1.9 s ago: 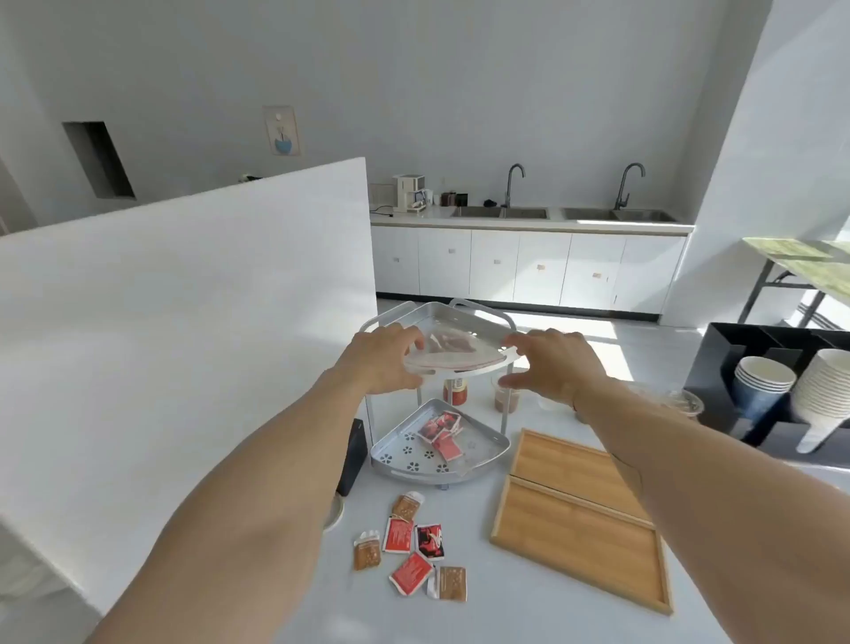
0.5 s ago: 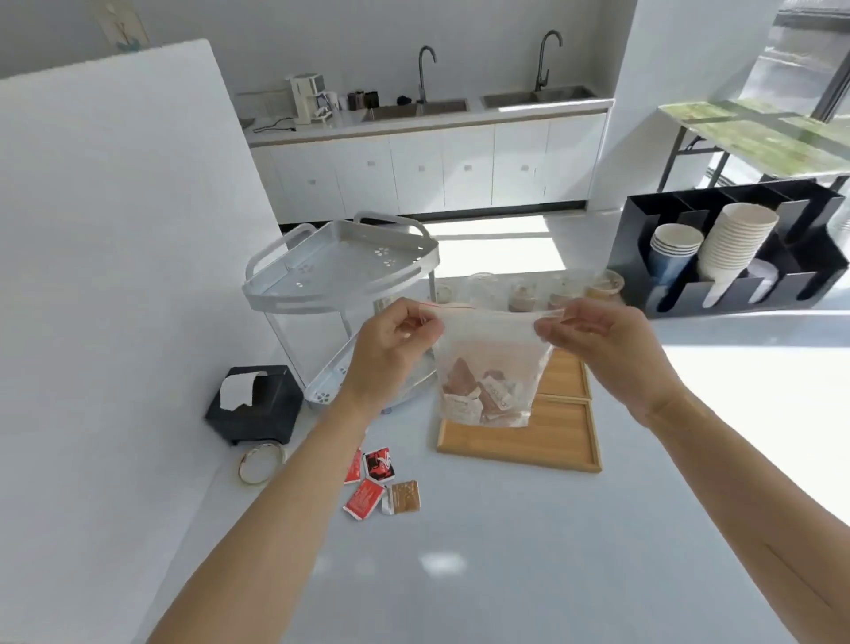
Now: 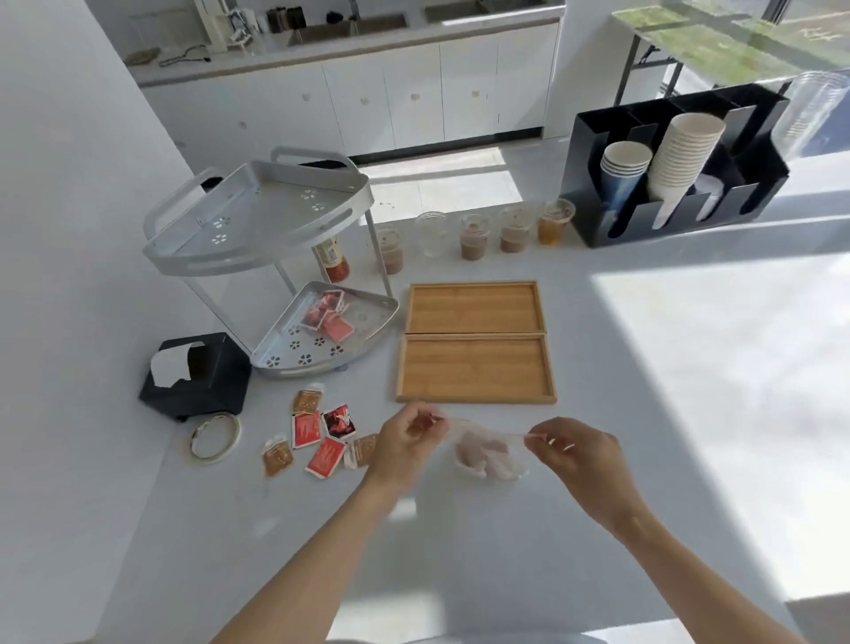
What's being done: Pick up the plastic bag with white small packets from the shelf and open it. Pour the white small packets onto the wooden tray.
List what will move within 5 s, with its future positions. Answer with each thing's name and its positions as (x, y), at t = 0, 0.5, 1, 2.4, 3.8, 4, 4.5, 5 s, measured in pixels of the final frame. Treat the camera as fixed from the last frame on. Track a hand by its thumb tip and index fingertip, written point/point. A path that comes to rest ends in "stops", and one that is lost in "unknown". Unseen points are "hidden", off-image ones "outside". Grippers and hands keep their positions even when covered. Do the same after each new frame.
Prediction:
clear zip bag for white packets: (487, 450) (479, 462) (469, 473) (461, 485) (462, 409) (485, 395) (482, 342) (448, 340)
bunch of white and brown packets: (487, 458) hidden hidden (466, 491) (469, 417) (486, 408) (448, 360) (416, 350)
left hand: (448, 425)/(446, 423) (470, 428)/(471, 453) (470, 453)/(460, 473) (426, 460)/(411, 478) (430, 428)/(430, 418) (445, 418)/(447, 422) (413, 355)/(411, 364) (390, 316)/(391, 319)
right hand: (528, 441)/(527, 448) (507, 458)/(509, 473) (461, 473)/(464, 462) (535, 453)/(559, 463) (469, 366)/(484, 390) (484, 346)/(499, 369) (525, 309)/(530, 319) (497, 334)/(496, 344)

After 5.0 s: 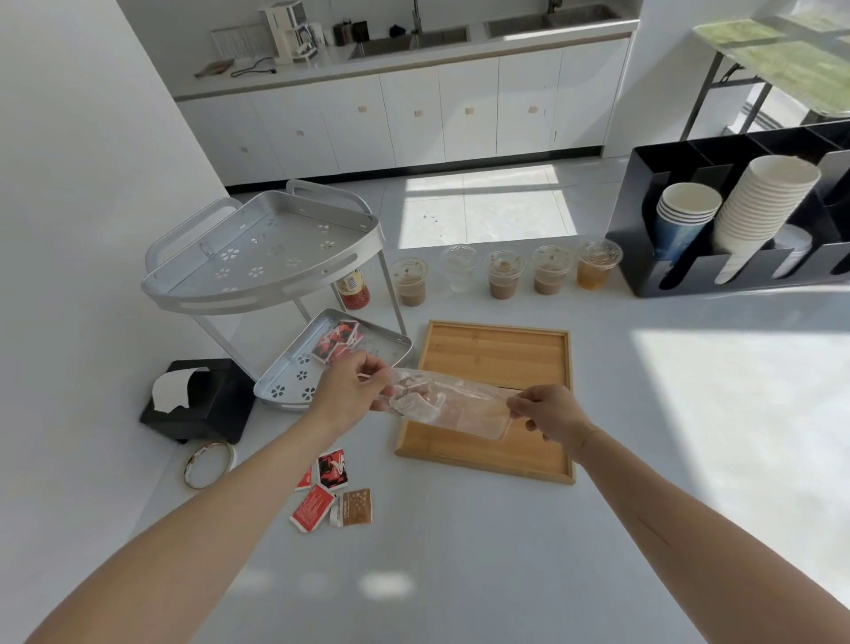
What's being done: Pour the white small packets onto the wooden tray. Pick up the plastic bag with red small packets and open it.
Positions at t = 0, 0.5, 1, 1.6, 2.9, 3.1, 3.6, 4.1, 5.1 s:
clear zip bag for white packets: (452, 402) (456, 399) (448, 383) (451, 380) (429, 402) (385, 439) (287, 541) outside (283, 622)
bunch of white and brown packets: (422, 400) (462, 410) (463, 411) (481, 435) (476, 421) stops
left hand: (389, 371)/(388, 376) (409, 351)/(410, 355) (429, 327)/(431, 333) (453, 315)/(450, 320) (343, 395)/(343, 386) (299, 458)/(302, 448) (170, 539)/(172, 543) (175, 612)/(174, 595) (196, 568)/(193, 550)
right hand: (511, 399)/(509, 410) (510, 404)/(508, 419) (494, 401)/(492, 415) (493, 396)/(488, 408) (485, 393)/(492, 401) (435, 410)/(441, 418) (302, 503)/(310, 486) (291, 599)/(292, 564) (297, 562)/(315, 527)

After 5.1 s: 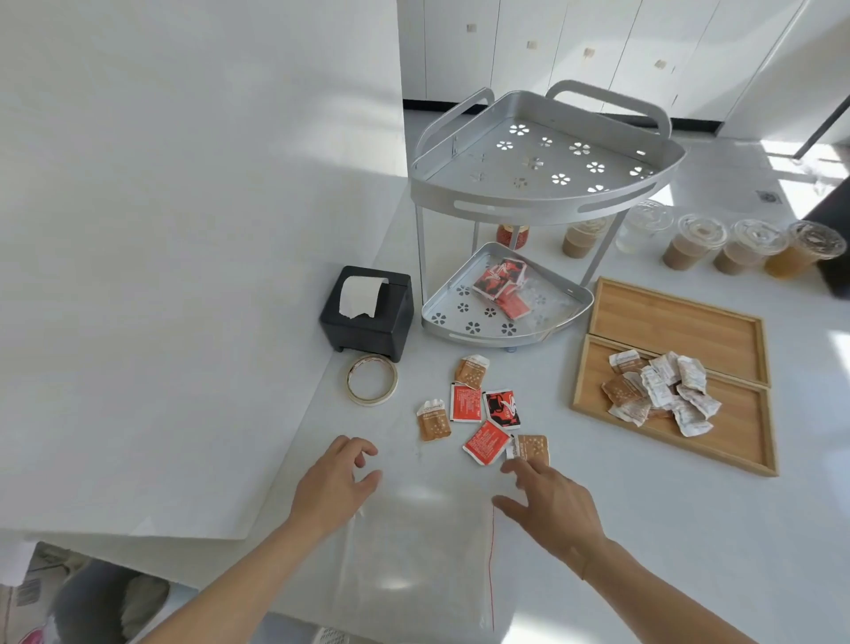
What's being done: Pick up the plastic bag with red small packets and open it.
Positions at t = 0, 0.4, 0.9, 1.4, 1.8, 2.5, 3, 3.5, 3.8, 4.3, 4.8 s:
clear zip bag for red packets: (510, 292) (510, 292) (510, 292) (522, 291) (536, 305) (631, 390) (741, 531) (735, 535) (712, 535) (718, 549) (714, 551)
bunch of red packets: (503, 287) (503, 287) (503, 287) (505, 281) (521, 307) (615, 414) (722, 539) (721, 546) (716, 556) (709, 570) (700, 585)
left hand: (378, 475)/(375, 458) (483, 365)/(479, 349) (551, 346)/(536, 317) (528, 314)/(526, 316) (507, 295)/(509, 296) (601, 353)/(606, 352) (699, 471)/(719, 479) (747, 485)/(724, 494) (735, 526)/(734, 546) (752, 534)/(732, 550) (750, 536)/(739, 548)
right hand: (490, 492)/(498, 462) (579, 374)/(581, 354) (564, 330)/(559, 304) (563, 316)/(561, 316) (580, 303)/(581, 304) (714, 375)/(717, 377) (829, 578)/(841, 577) (785, 560)/(797, 563) (754, 570)/(756, 566) (755, 528)/(739, 542) (745, 524)/(737, 542)

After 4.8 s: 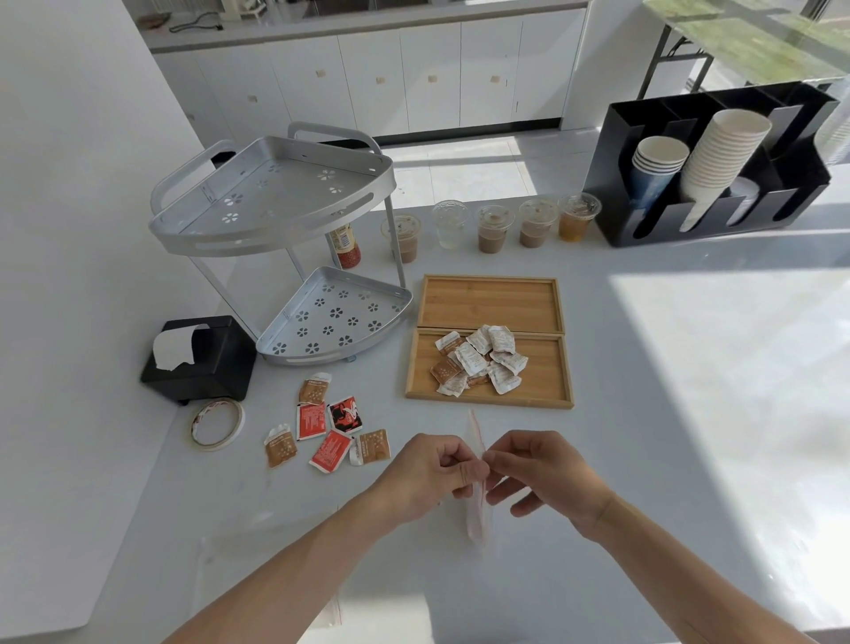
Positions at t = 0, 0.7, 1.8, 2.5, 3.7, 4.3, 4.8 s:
clear zip bag for red packets: (477, 485) (480, 486) (482, 489) (487, 491) (490, 494) (496, 483) (487, 486)
bunch of red packets: (477, 518) (479, 516) (482, 520) (486, 521) (489, 515) (491, 493) (493, 499)
left hand: (490, 463)/(480, 475) (491, 474)/(487, 473) (487, 468)/(486, 475) (492, 471)/(491, 476) (484, 447)/(477, 465) (473, 444)/(460, 456) (447, 444)/(436, 445)
right hand: (484, 454)/(485, 471) (473, 448)/(485, 468) (485, 461)/(488, 470) (487, 434)/(491, 457) (499, 449)/(505, 458) (505, 438)/(533, 442) (537, 446)/(537, 430)

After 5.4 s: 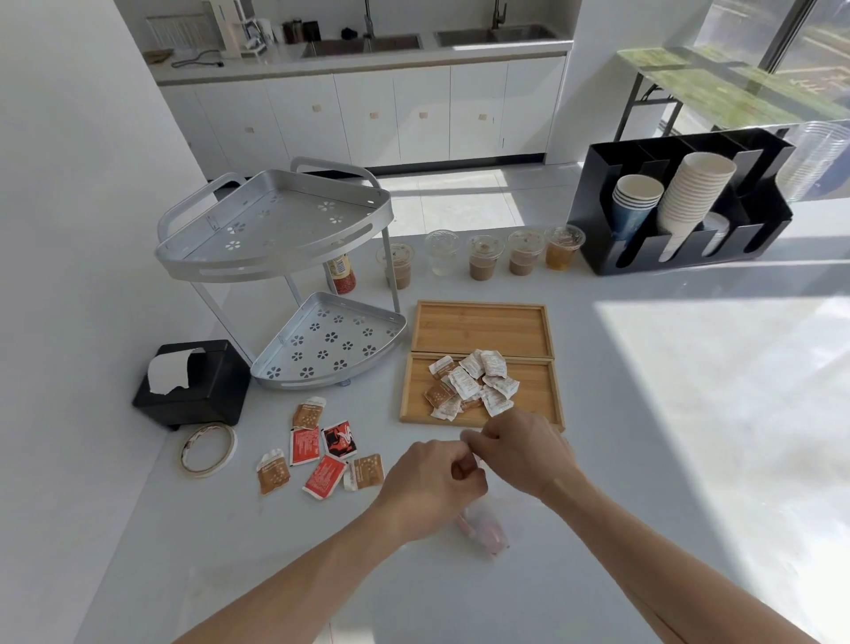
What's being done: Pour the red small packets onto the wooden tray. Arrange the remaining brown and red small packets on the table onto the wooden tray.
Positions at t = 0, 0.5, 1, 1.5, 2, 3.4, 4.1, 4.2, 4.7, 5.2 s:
clear zip bag for red packets: (486, 520) (424, 445) (495, 365) (484, 280) (497, 263) (493, 245) (241, 483) (190, 526) (118, 590) (136, 584)
bunch of red packets: (485, 532) (455, 451) (462, 394) (416, 323) (445, 317) (484, 323) stops
left hand: (479, 474)/(471, 489) (415, 465)/(414, 434) (426, 392)/(428, 400) (404, 293)/(404, 296) (432, 266)/(436, 269) (419, 247)/(417, 240) (204, 439)/(209, 446) (169, 472)/(174, 479) (112, 565)/(120, 543) (141, 561)/(131, 540)
right hand: (470, 428)/(500, 461) (474, 404)/(489, 425) (528, 324)/(535, 335) (512, 292)/(512, 299) (508, 306)/(510, 311) (515, 290)/(515, 291) (348, 417)/(356, 402) (320, 447)/(323, 423) (269, 513)/(261, 494) (263, 519)/(268, 490)

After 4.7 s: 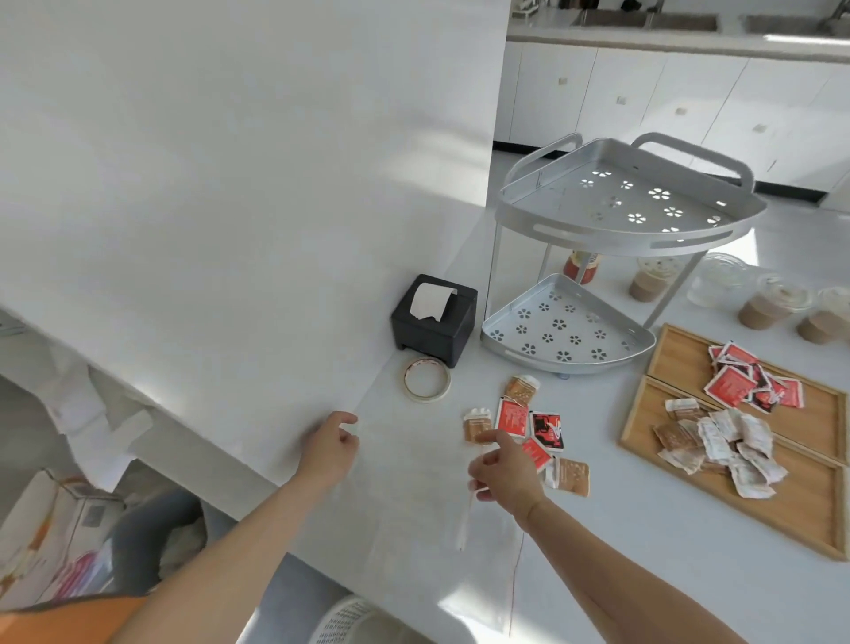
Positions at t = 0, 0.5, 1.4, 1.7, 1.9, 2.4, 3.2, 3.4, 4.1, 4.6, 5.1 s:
clear zip bag for red packets: (405, 481) (406, 480) (464, 487) (464, 487) (464, 487) (464, 487) (464, 487) (464, 487) hidden hidden hidden
pair of red packets: (522, 436) (522, 436) (522, 436) (524, 440) (524, 442) (512, 417) (520, 428) (528, 432) (671, 448) (730, 449) (701, 369)
red and black packet: (547, 430) (547, 430) (547, 430) (546, 428) (549, 429) (586, 439) (594, 446) (614, 456) (845, 533) outside (839, 437)
left hand: (349, 440)/(355, 425) (364, 447)/(358, 425) (522, 454)/(534, 428) (523, 469)/(538, 437) (521, 470)/(532, 436) (513, 419)/(505, 400) (521, 434)/(517, 400) (520, 430)/(529, 406) (664, 437)/(675, 440) (721, 430)/(731, 432) (695, 352)/(701, 354)
right hand: (481, 468)/(476, 446) (467, 468)/(475, 443) (559, 436)/(565, 410) (544, 443)/(540, 406) (547, 441)/(552, 413) (591, 438)/(584, 416) (609, 443)/(601, 429) (628, 452)/(620, 442) outside/(842, 517) outside outside/(837, 412)

